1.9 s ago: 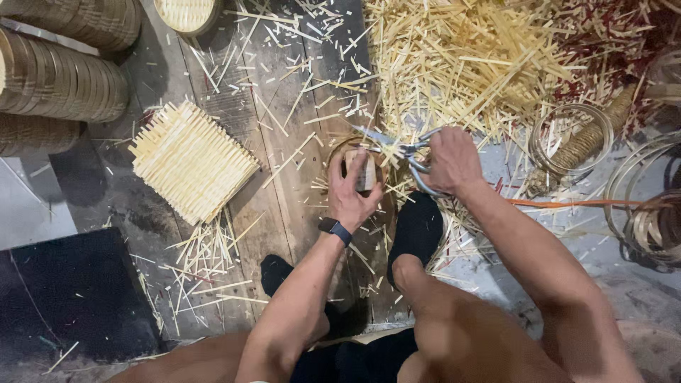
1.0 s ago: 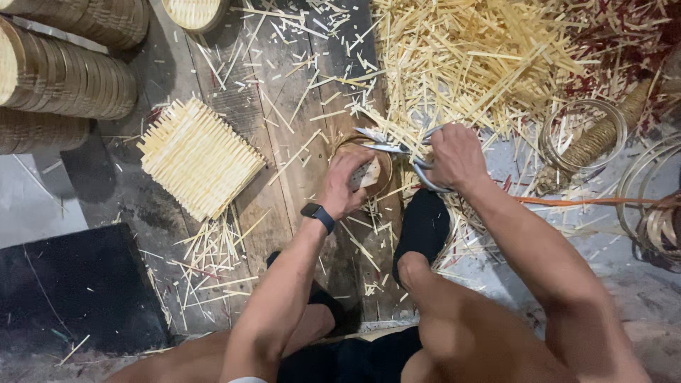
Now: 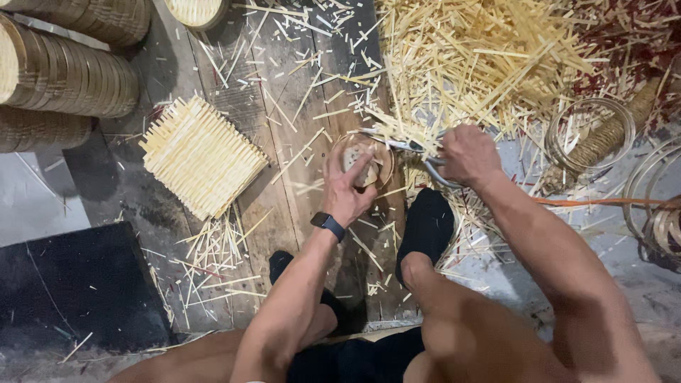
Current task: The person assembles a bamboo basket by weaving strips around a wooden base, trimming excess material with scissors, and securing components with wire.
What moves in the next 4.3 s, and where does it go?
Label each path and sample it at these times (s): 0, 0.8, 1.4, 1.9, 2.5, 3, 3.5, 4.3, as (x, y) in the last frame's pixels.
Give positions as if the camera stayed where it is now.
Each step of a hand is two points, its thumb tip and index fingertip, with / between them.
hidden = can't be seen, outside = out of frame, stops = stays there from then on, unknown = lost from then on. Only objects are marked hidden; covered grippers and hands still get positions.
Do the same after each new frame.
large metal scissors: (415, 148) (477, 120) stops
round wooden mold with block handle: (361, 166) (366, 170) (379, 177) (372, 175) (370, 175) (386, 177) (415, 185) (357, 172)
round woven bamboo basket: (361, 164) (366, 169) (378, 179) (371, 179) (367, 176) (376, 167) (267, 64) outside
left hand: (370, 186)/(371, 152) (347, 150)/(342, 148) (362, 158)/(355, 154) (344, 170)/(354, 170) (347, 181)/(348, 178) (354, 163)/(360, 153) (229, 79)/(238, 85) (311, 161)/(295, 144)
right hand: (435, 157)/(455, 148) (475, 156)/(501, 133) (399, 159)/(405, 163) (399, 182)/(401, 188) (399, 172)/(404, 187) (388, 177)/(395, 172) (429, 173)/(416, 177) (375, 166)/(380, 162)

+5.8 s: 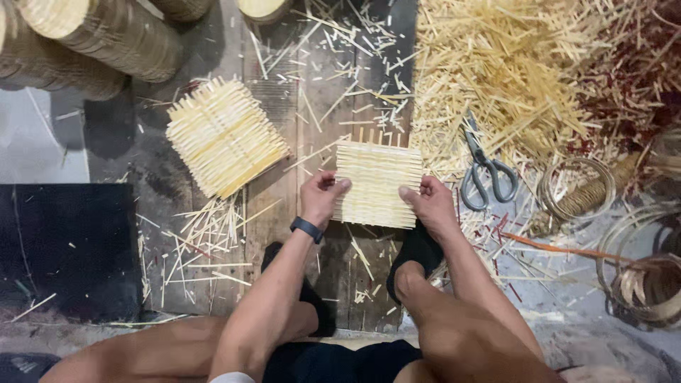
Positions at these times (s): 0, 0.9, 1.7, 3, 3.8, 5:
thin bamboo hoop: hidden hidden (588, 196) (437, 337) (390, 230) (379, 179)
left hand: (349, 181)/(340, 172) (371, 218)/(367, 215) (415, 259)/(411, 260) (404, 210)/(391, 268) (365, 176)/(364, 183) (350, 171)/(344, 165)
right hand: (402, 191)/(408, 183) (399, 193)/(406, 188) (565, 213)/(563, 206) (413, 296)/(412, 291) (434, 188)/(426, 213) (410, 177)/(415, 172)

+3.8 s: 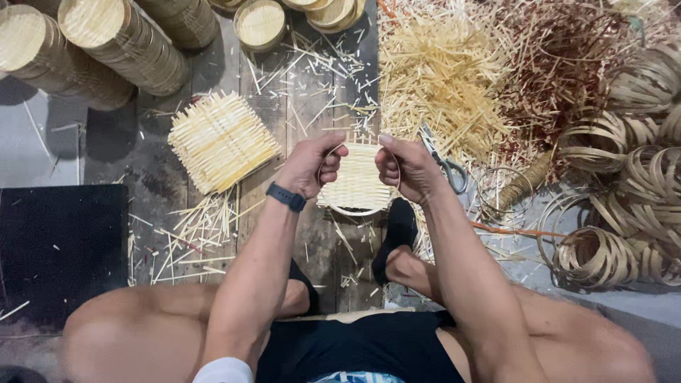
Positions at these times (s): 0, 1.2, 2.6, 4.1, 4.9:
large metal scissors: (438, 160) (438, 160) (438, 160) (438, 160) (413, 154)
woven bamboo mat: (358, 177) (358, 177) (345, 167) (344, 170) (341, 159)
thin bamboo hoop: (359, 179) (342, 169) (346, 175) (343, 176) hidden
left hand: (336, 138)/(336, 144) (317, 164)/(312, 160) (322, 169)/(319, 165) (344, 148)/(340, 149) (356, 176)/(333, 150)
right hand: (388, 138)/(384, 160) (367, 164)/(371, 161) (369, 168)/(373, 167) (366, 146)/(371, 160) (418, 185)/(433, 172)

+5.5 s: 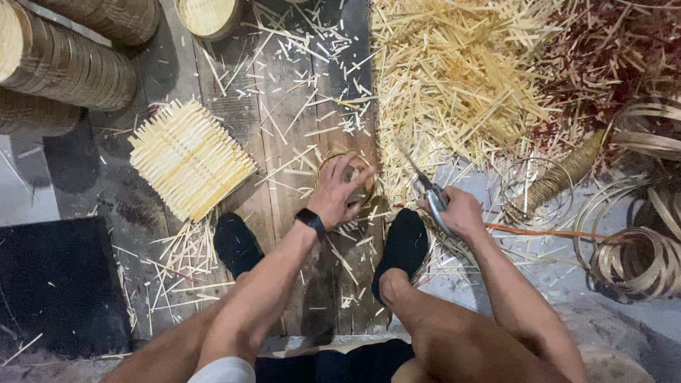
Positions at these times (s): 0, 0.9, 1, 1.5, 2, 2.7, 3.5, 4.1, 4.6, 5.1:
large metal scissors: (430, 188) (399, 175) (404, 177) (402, 176) (399, 172) (409, 175) (394, 172) (412, 163) (454, 154) (454, 154)
round wooden mold with block handle: (348, 179) (350, 186) (349, 186) (349, 188) (351, 188) (348, 188) (348, 189) (348, 192) (357, 201) (355, 195)
woven bamboo mat: (346, 177) (348, 182) (347, 182) (345, 182) (349, 182) (347, 186) (349, 185) (346, 188) (357, 195) (355, 195)
left hand: (361, 203)/(366, 165) (357, 202)/(350, 169) (353, 204)/(352, 171) (370, 198)/(334, 173) (367, 200)/(354, 172) (354, 200)/(337, 171) (365, 203)/(351, 174) (360, 213)/(343, 166) (346, 171)/(344, 166) (337, 169)/(337, 166)
right hand: (425, 208)/(445, 206) (420, 187)/(429, 176) (424, 187)/(433, 176) (420, 186)/(434, 175) (414, 185)/(431, 170) (425, 181)/(434, 172) (413, 186)/(430, 172) (428, 178)/(442, 173) (387, 189)/(393, 179) (379, 184)/(378, 191)

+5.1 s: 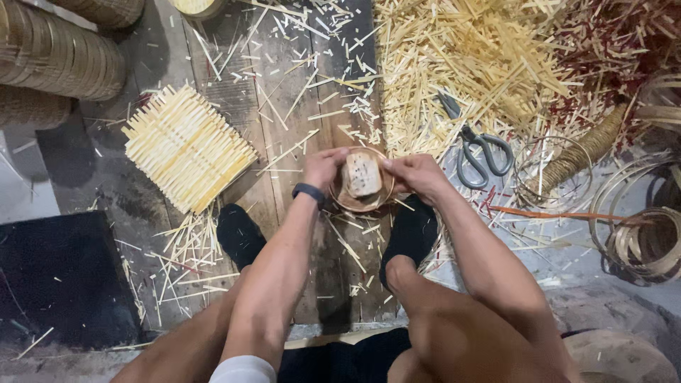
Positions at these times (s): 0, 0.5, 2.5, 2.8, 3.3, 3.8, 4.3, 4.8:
round wooden mold with block handle: (362, 178) (360, 180) (366, 206) (340, 189) (336, 185) (336, 185) hidden hidden
woven bamboo mat: (362, 180) (357, 182) outside stops
woven bamboo mat: (188, 149) (188, 149) (188, 149) (188, 149) (190, 135) (229, 98) (360, 160) (354, 163)
left hand: (342, 151)/(343, 148) (340, 191)/(345, 193) (318, 127)/(325, 136) (338, 169)/(332, 160) (231, 166)/(209, 140) (269, 133)/(265, 124) (328, 173)/(307, 165) (326, 172)/(319, 167)
right hand: (387, 167)/(386, 174) (385, 181)/(390, 185) (394, 190)/(388, 186) (379, 172)/(374, 167) (396, 167)/(393, 175) (410, 140)/(421, 146) (384, 171)/(398, 177) (381, 169)/(387, 164)

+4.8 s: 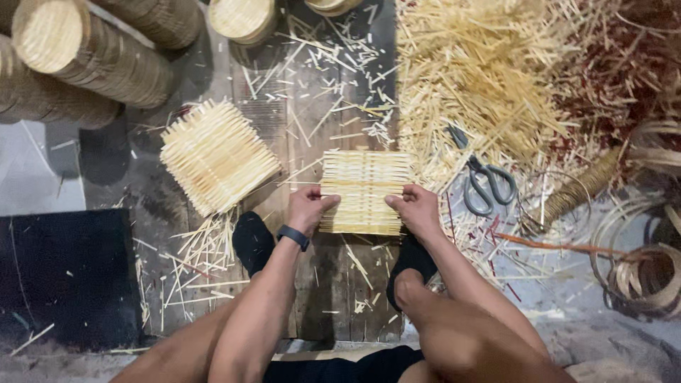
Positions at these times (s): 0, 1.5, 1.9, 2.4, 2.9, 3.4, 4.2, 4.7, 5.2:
thin bamboo hoop: hidden (445, 241) (382, 273) (373, 187) (395, 193) (384, 184) (369, 179) stops
left hand: (337, 197)/(330, 192) (432, 197)/(432, 186) (320, 155)/(339, 218) (293, 144)/(323, 156) (342, 162)/(341, 183) (345, 161)/(354, 170) (329, 158)/(334, 162) (341, 175)/(336, 170) (339, 170)/(334, 167)
right hand: (389, 199)/(395, 194) (460, 205)/(464, 191) (368, 225)/(340, 215) (404, 133)/(397, 137) (433, 150)/(419, 183) (424, 152)/(414, 182) (403, 176)/(403, 169) (402, 175)/(406, 171) (401, 171)/(402, 167)

